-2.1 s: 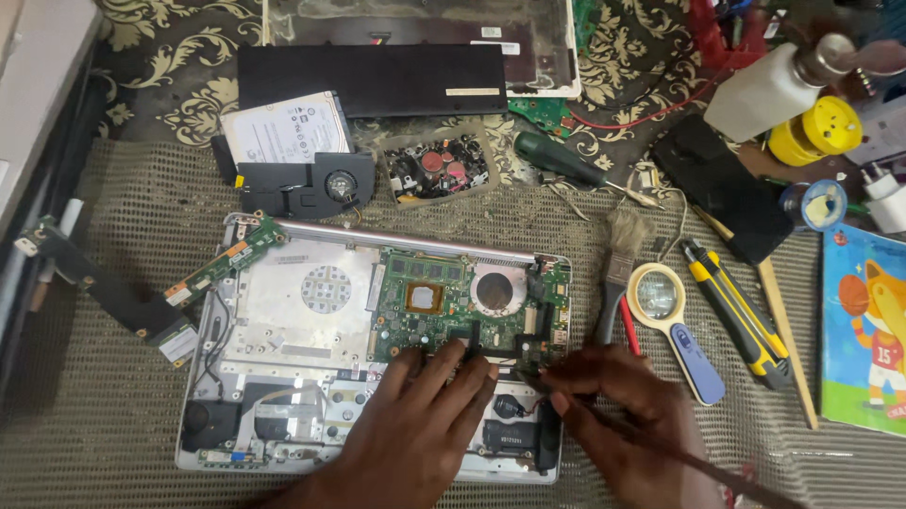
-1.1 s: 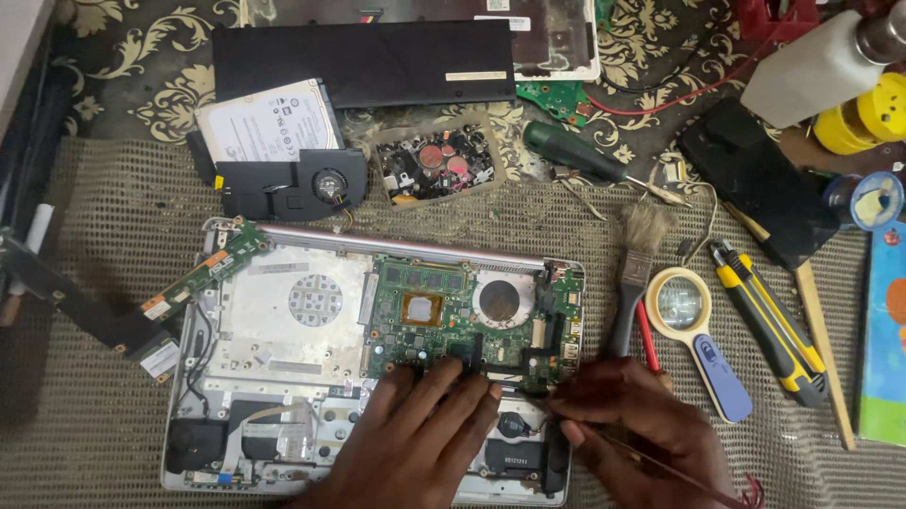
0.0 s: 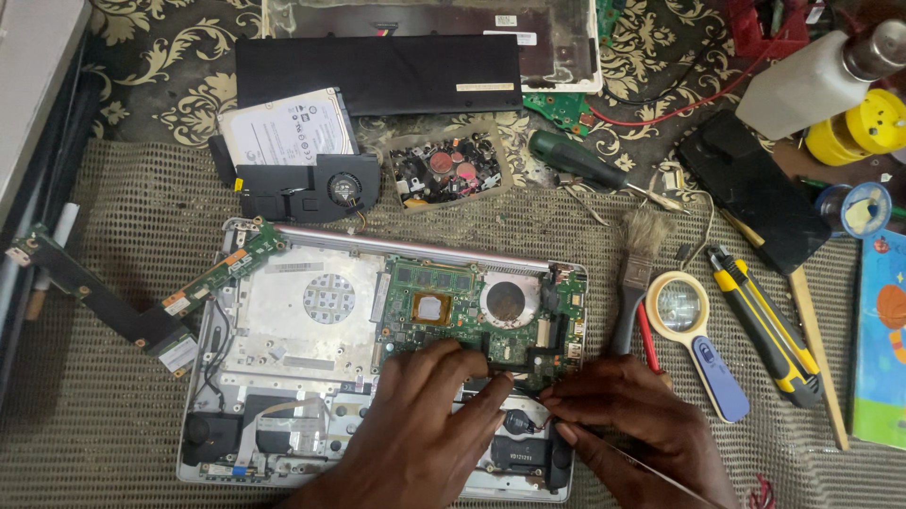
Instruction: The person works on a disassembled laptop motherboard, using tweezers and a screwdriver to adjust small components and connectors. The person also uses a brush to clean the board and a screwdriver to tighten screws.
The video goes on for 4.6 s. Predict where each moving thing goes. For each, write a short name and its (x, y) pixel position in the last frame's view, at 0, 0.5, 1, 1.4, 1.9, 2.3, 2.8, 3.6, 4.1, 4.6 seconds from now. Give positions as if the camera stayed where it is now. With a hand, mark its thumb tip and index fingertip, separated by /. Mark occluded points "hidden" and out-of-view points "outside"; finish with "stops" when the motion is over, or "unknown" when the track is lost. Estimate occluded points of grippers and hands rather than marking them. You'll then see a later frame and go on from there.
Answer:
metal table knife: (665, 476) (718, 457) (809, 433) (798, 345) (668, 267) (673, 265) (669, 266) (673, 272) (689, 270) (702, 351)
left hand: (498, 415)/(504, 378) (489, 417)/(500, 398) (500, 431)/(507, 386) (505, 442)/(516, 396) (451, 443)/(517, 390) (463, 389)/(528, 333) (476, 388)/(530, 275) (484, 378)/(514, 290) (478, 381)/(500, 296) (489, 377)/(501, 292)
right hand: (555, 431)/(546, 414) (620, 412)/(607, 389) (675, 360)/(668, 346) (747, 340)/(696, 313) (694, 331)/(711, 293) (698, 326)/(704, 307) (699, 327)/(699, 311) (703, 332)/(713, 306) (709, 328)/(733, 304) (691, 380)/(705, 357)

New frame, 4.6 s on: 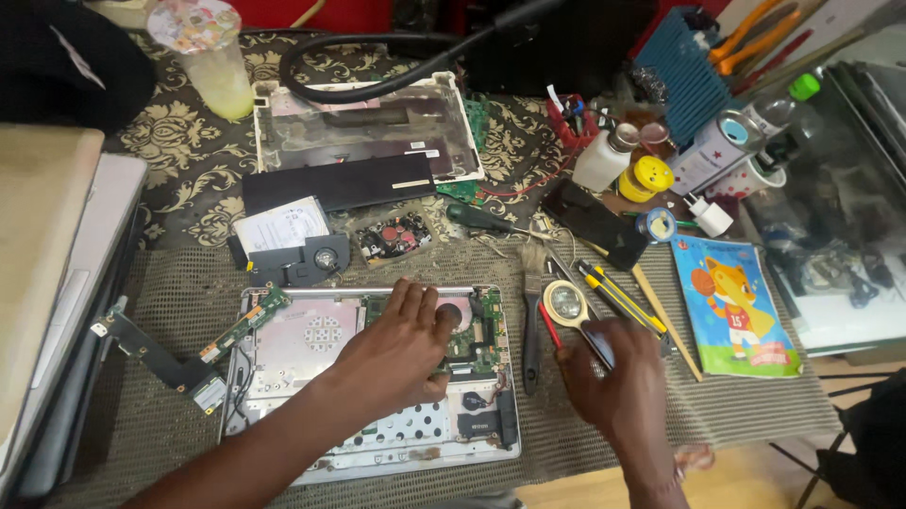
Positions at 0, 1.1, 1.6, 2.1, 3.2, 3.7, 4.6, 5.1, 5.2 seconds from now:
metal table knife: (585, 331) (562, 274) stops
red screwdriver with brown grip: (556, 339) (516, 241) (479, 218) (425, 214) (411, 220) (400, 230) (386, 247) (395, 251) (390, 268)
left hand: (445, 377)/(443, 313) (444, 386)/(475, 315) (458, 398)/(477, 319) (444, 392)/(474, 320) (441, 376)/(463, 313) (444, 386)/(466, 313) stops
right hand: (576, 346)/(581, 330) (515, 264)/(516, 237) (444, 185)/(459, 150) (381, 190)/(383, 169) (372, 195)/(359, 181) (358, 209)/(345, 194) (346, 240)/(334, 215) (368, 259)/(348, 225) (369, 278)/(345, 245)

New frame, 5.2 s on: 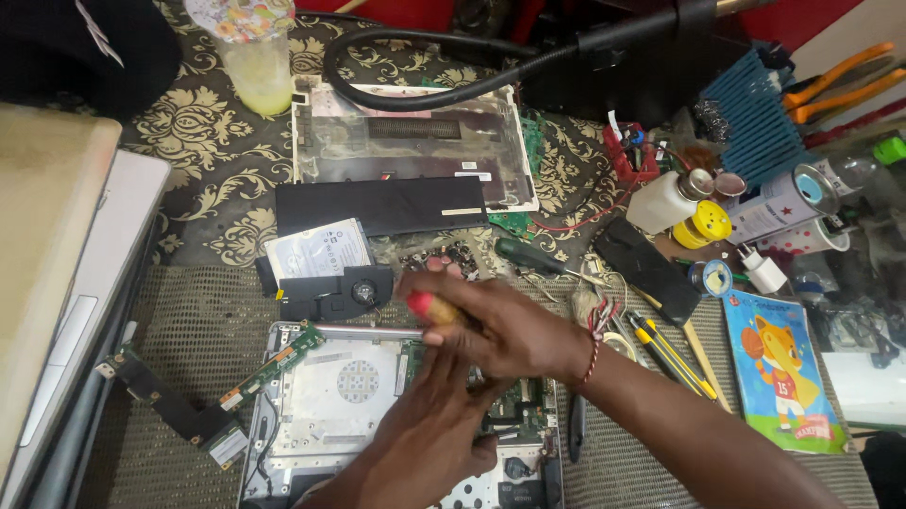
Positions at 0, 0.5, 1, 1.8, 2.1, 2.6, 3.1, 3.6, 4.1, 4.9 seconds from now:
red screwdriver with brown grip: (447, 320) (406, 313) (398, 318) (404, 340) (458, 351) (506, 326) (567, 274) (557, 316) stops
dark green screwdriver: (544, 262) (544, 262) (544, 262) (544, 262) (544, 262) (544, 262) (544, 262) (541, 256) (583, 206) (612, 258)
left hand: (489, 446)/(513, 371) (489, 450)/(513, 374) (484, 445)/(494, 365) (485, 442)/(471, 377) (490, 442)/(476, 368) (492, 440)/(487, 361) (515, 459)/(514, 365) (517, 453)/(514, 365) (518, 456)/(505, 360) (481, 459)/(500, 356)
right hand: (431, 339)/(405, 295) (402, 330)/(364, 289) (419, 324)/(361, 285) (392, 353)/(357, 312) (455, 373)/(413, 321) (501, 336)/(487, 280) (549, 278)/(536, 237) (535, 274)/(526, 243) (571, 216)/(581, 178) (626, 278)/(644, 269)

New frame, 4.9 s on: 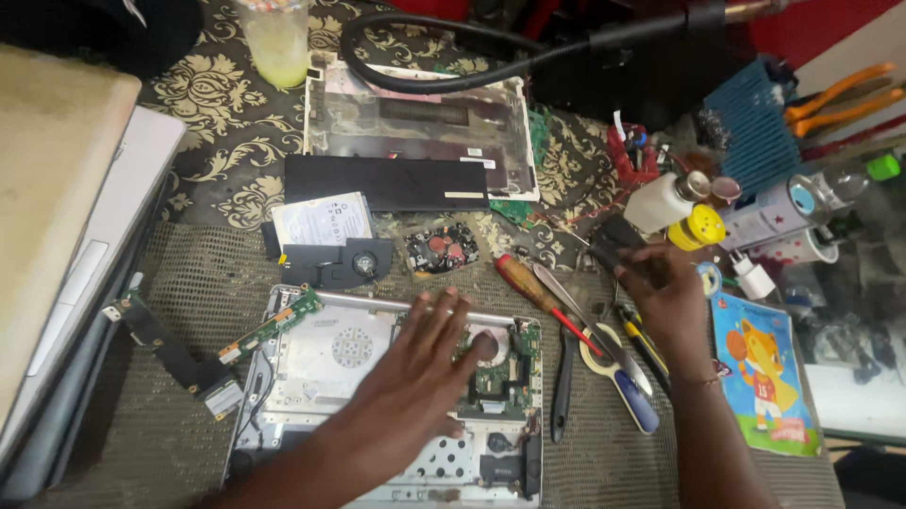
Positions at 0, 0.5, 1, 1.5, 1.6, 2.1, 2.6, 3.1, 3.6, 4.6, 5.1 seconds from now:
left hand: (465, 434)/(490, 334) (400, 419)/(371, 342) (413, 363)/(393, 323) (388, 350)/(394, 340) (386, 349)/(392, 341) (393, 347)/(394, 336) (484, 420)/(542, 320) (494, 426)/(538, 336) (500, 423)/(527, 342) (518, 426)/(508, 427) (507, 416)/(516, 405)
right hand: (618, 273)/(636, 265) (451, 434)/(474, 372) (499, 408)/(526, 352) (531, 428)/(532, 350) (529, 426)/(533, 346) (525, 424)/(522, 334) (531, 423)/(533, 329) (507, 441)/(567, 359) (502, 444)/(552, 373) (535, 430)/(559, 373) (535, 434)/(557, 377)

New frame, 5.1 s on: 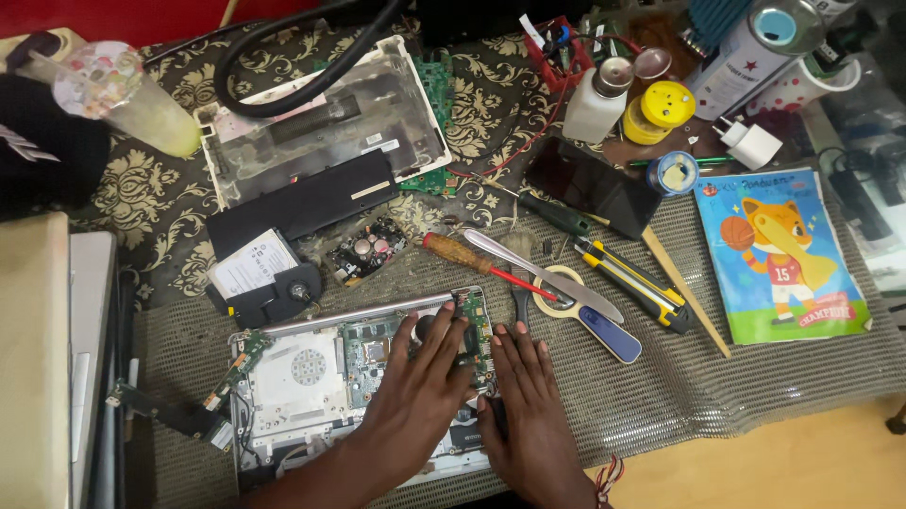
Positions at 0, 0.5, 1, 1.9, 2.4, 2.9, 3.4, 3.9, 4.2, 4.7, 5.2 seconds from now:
red screwdriver with brown grip: (488, 267) (488, 267) (488, 267) (488, 267) (488, 267) (488, 267) (503, 217) (522, 243) (517, 249) (527, 297) (564, 260)
left hand: (454, 390)/(458, 379) (482, 409)/(479, 305) (481, 391)/(470, 311) (476, 395)/(463, 309) (481, 394)/(460, 309) (465, 385)/(460, 314) (457, 392)/(468, 324) stops
right hand: (482, 400)/(490, 342) (483, 404)/(491, 341) (480, 404)/(492, 334) (483, 383)/(493, 343) (482, 385)/(497, 345) (529, 291)/(528, 278) (501, 237)/(508, 238) (492, 248)/(494, 256) (493, 257)/(498, 242) (497, 304)/(497, 290) (559, 253)/(559, 264)

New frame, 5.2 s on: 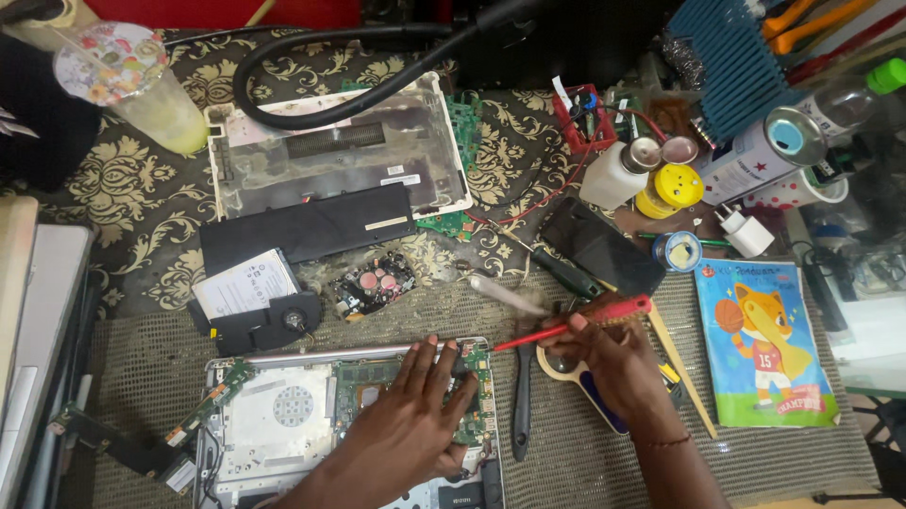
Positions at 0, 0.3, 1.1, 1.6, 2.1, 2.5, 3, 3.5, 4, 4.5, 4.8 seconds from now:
red screwdriver with brown grip: (573, 324) (570, 319) (581, 363) (581, 364) (571, 385) (574, 382) (575, 378) (589, 406) (584, 403) (589, 420) (595, 419)
left hand: (454, 446)/(472, 374) (462, 451)/(465, 365) (456, 446)/(465, 372) (459, 445)/(464, 371) (461, 450)/(465, 368) (459, 448)/(464, 368) (463, 453)/(468, 368) (465, 451)/(458, 378) (465, 451)/(468, 354) (465, 453)/(455, 351) (467, 454)/(454, 357)
right hand: (574, 318)/(572, 328) (567, 316)/(587, 306) (590, 362)/(642, 349) (592, 375)/(586, 355) (574, 395)/(576, 388) (580, 389)/(584, 390) (585, 390)/(586, 389) (593, 423)/(597, 410) (589, 424)/(594, 415) (594, 441)/(594, 430) (602, 437)/(603, 425)

